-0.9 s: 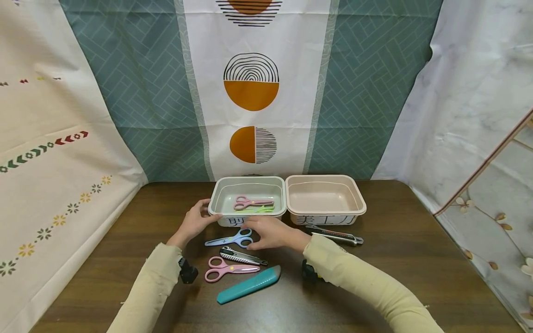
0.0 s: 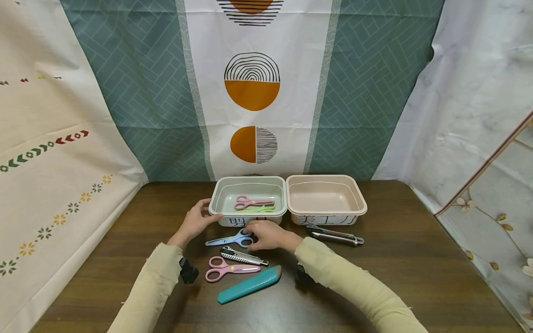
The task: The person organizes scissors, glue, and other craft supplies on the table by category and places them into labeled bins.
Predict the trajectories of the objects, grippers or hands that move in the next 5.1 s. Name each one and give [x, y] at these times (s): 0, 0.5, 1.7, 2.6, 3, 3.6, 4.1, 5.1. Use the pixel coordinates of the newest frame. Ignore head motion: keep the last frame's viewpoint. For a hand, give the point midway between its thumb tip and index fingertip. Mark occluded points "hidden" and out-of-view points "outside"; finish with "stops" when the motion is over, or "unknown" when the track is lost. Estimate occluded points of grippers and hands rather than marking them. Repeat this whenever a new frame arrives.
light blue scissors: [232, 239] [233, 239] [241, 241] [249, 240] [253, 230] [259, 216] [265, 202] [264, 187]
right hand: [243, 241] [243, 244] [251, 247] [262, 243] [265, 234] [271, 220] [275, 208] [272, 191]

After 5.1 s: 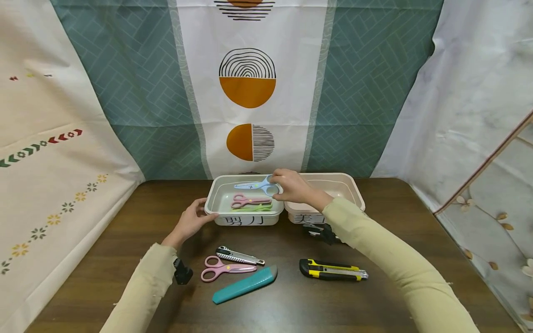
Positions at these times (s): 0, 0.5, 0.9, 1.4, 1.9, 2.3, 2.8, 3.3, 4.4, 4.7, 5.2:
light blue scissors: [259, 186] [256, 190] [254, 195] [252, 201] stops
right hand: [268, 190] [264, 194] [262, 197] [256, 200] [254, 203] [250, 213] [245, 226] [241, 240] [226, 269] [230, 272] [232, 273]

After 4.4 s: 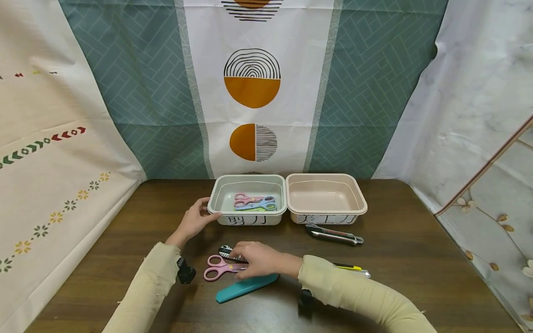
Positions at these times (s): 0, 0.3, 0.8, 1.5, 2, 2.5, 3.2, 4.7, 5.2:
large pink scissors with yellow pivot: [229, 267] [229, 267] [230, 268] [230, 268] [230, 271] [230, 271] [230, 272] [241, 250] [251, 229]
right hand: [230, 269] [233, 271] [235, 272] [239, 272] [239, 274] [238, 271] [238, 272] [247, 251] [256, 232]

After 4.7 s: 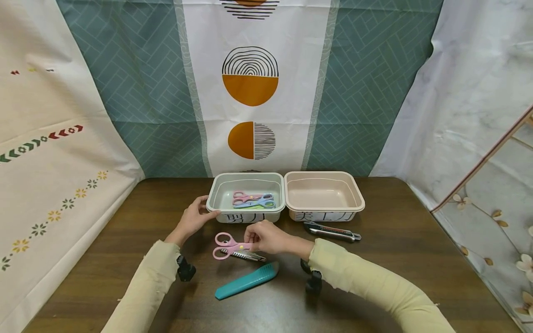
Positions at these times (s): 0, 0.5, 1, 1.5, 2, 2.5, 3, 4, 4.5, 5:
large pink scissors with yellow pivot: [240, 247] [250, 227] [252, 218] [250, 211] [249, 202] [246, 199] stops
right hand: [246, 248] [255, 229] [256, 220] [255, 212] [253, 204] [250, 200] [252, 197] [251, 200] [255, 197] [265, 200]

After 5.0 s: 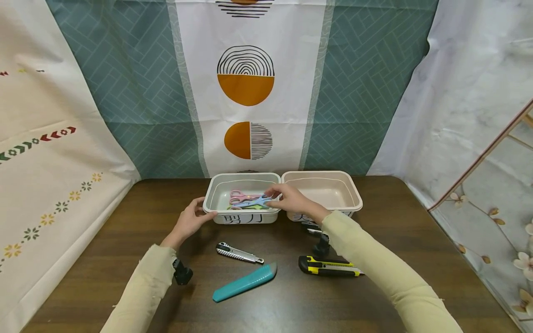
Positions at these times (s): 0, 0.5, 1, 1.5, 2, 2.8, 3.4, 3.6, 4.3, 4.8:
right hand: [262, 201] [272, 212] [294, 223] [320, 226] [330, 228] [328, 233] [329, 237] [329, 237] [329, 236] [325, 234]

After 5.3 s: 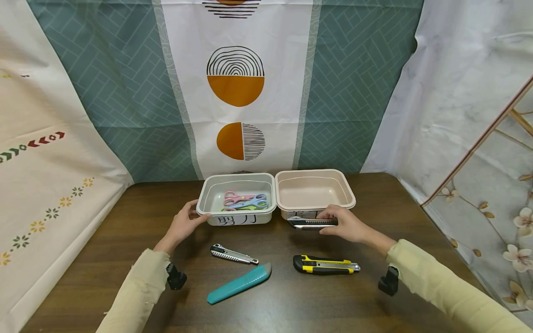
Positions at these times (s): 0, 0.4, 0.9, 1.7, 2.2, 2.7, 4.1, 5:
black and silver utility knife with red slider: [317, 222] [316, 215] [318, 205] [320, 198] [314, 193] [309, 194] [306, 199] [305, 204]
right hand: [317, 227] [316, 220] [317, 209] [319, 200] [312, 195] [309, 196] [309, 201] [301, 198]

